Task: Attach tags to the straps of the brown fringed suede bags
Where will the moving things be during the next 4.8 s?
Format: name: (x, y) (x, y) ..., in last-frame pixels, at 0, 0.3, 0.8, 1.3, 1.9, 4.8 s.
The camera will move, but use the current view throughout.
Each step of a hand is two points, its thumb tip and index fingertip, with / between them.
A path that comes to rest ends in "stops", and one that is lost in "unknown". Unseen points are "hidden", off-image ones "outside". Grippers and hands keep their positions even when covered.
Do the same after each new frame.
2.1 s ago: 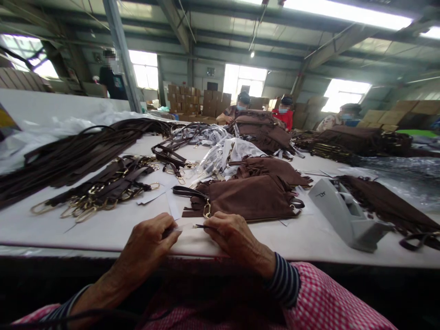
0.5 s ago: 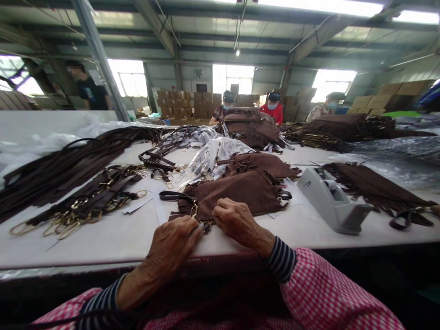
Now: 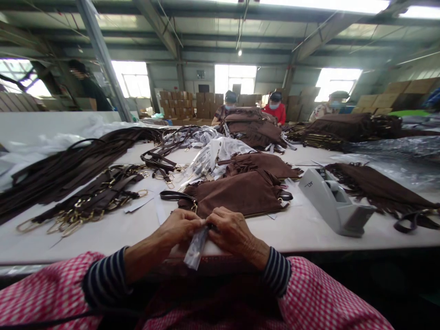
short clear plastic sleeve: (196, 247) (192, 248) (195, 241) (198, 232) (194, 233) hidden
left hand: (210, 220)/(202, 229) (204, 229)/(189, 245) (206, 227)/(198, 240) (204, 222)/(198, 234) (202, 222)/(197, 233) unknown
right hand: (208, 232)/(209, 226) (208, 232)/(209, 228) (214, 228)/(206, 227) (210, 234)/(206, 224) (202, 232)/(203, 229) (362, 200)/(368, 204)

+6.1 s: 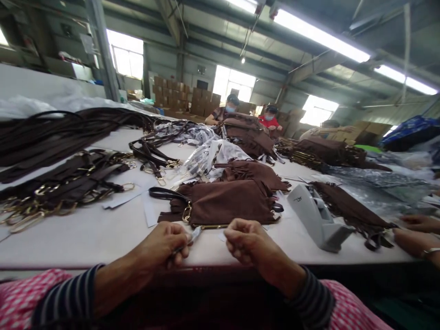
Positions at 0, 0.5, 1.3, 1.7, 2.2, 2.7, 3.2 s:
short clear plastic sleeve: (194, 236) (191, 238) (191, 235) (190, 234) (190, 225) (186, 228) (183, 228)
piece of clear tape: (223, 236) (195, 233) (196, 230) (196, 224) hidden hidden hidden
left hand: (199, 235)/(190, 246) (198, 234)/(190, 247) (198, 236)/(193, 247) (199, 236)/(195, 246) (197, 223)/(189, 236) (188, 231)/(188, 238) (191, 219)/(185, 233)
right hand: (226, 231)/(234, 240) (195, 231)/(203, 236) (197, 238)/(198, 240) (197, 231)/(201, 223) (196, 224)/(191, 211) (198, 217)/(188, 224) (197, 227)/(189, 231)

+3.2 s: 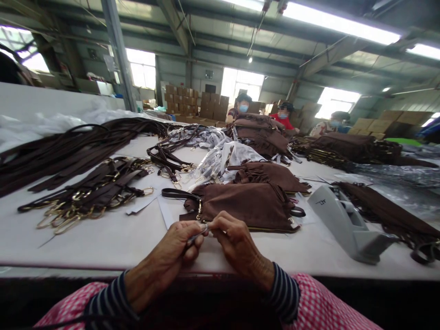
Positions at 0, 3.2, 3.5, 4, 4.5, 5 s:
brown fringed suede bag: (246, 205) (246, 205) (249, 208) (259, 215) (259, 215) (242, 212)
short clear plastic sleeve: (201, 233) hidden (196, 247) stops
long clear plastic sleeve: hidden (307, 185) (288, 170) (206, 212) (158, 224) (90, 302)
right hand: (215, 232)/(207, 236) (319, 183)/(314, 183) (300, 169)/(302, 172) (218, 210)/(218, 204) (165, 212)/(172, 218) (170, 250)/(166, 234)

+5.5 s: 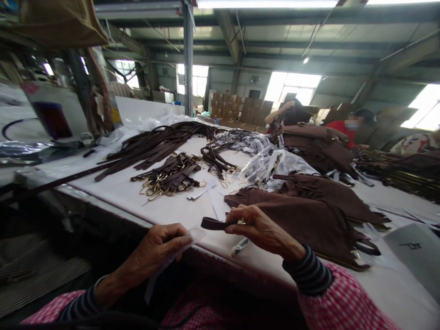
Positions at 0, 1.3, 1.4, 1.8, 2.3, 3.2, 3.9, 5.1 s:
brown fringed suede bag: (299, 223) (303, 221) (303, 221) (301, 222) (307, 221) (320, 224) (318, 224) (303, 223)
long clear plastic sleeve: (165, 263) (171, 264) (171, 265) (178, 257) (180, 250) (234, 226) (216, 238) (215, 237)
left hand: (191, 237)/(183, 250) (206, 238)/(205, 241) (207, 240)/(206, 243) (216, 240)/(213, 250) (231, 226)/(219, 239) (238, 236)/(243, 224) (260, 233)/(247, 236) (232, 223)/(226, 227)
right hand: (226, 231)/(228, 232) (220, 240)/(222, 239) (218, 241)/(221, 242) (215, 242)/(218, 243) (252, 235)/(243, 222) (254, 228)/(246, 209) (260, 229)/(253, 208) (231, 235)/(232, 231)

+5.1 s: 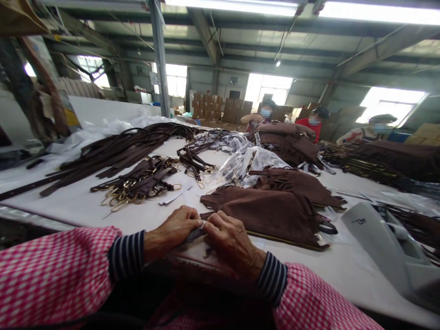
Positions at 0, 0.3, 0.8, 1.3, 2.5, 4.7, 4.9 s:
long clear plastic sleeve: (186, 241) (162, 260) (193, 236) (197, 232) (163, 259) (195, 240) (184, 259)
piece of clear tape: hidden hidden hidden hidden hidden outside (317, 248)
left hand: (204, 224)/(199, 229) (199, 224)/(194, 230) (200, 223)/(194, 234) (193, 233)/(198, 240) (202, 219)/(198, 238) (211, 232)/(204, 242) (211, 228)/(203, 245)
right hand: (204, 236)/(205, 232) (201, 235)/(203, 232) (201, 235)/(202, 235) (205, 233)/(203, 228) (206, 226)/(202, 222) (439, 303)/outside (319, 253)/(322, 267)

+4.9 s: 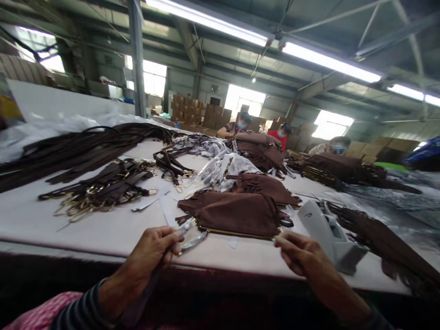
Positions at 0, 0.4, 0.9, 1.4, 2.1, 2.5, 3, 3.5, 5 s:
brown fringed suede bag: (236, 214) (232, 213) (234, 213) (237, 212) (237, 211) (243, 208) (238, 211) (238, 213) (230, 215)
long clear plastic sleeve: (162, 261) (155, 272) (155, 279) (161, 283) (180, 235) (176, 237) (156, 270) (156, 271) hidden
piece of clear tape: (276, 237) (187, 226) (187, 228) (186, 228) (190, 223) hidden hidden hidden hidden
left hand: (190, 229)/(181, 247) (188, 227)/(180, 248) (186, 231)/(181, 247) (185, 233)/(185, 240) (186, 228)/(188, 232) (189, 229)/(191, 233) (187, 226)/(183, 237) (188, 225)/(184, 236) unknown
right hand: (277, 241)/(279, 253) (184, 223)/(190, 235) (186, 230)/(192, 237) (185, 233)/(185, 237) (192, 237)/(195, 245) (186, 221)/(185, 222) (188, 218)/(187, 225) (203, 241)/(188, 224) (267, 204)/(269, 198)

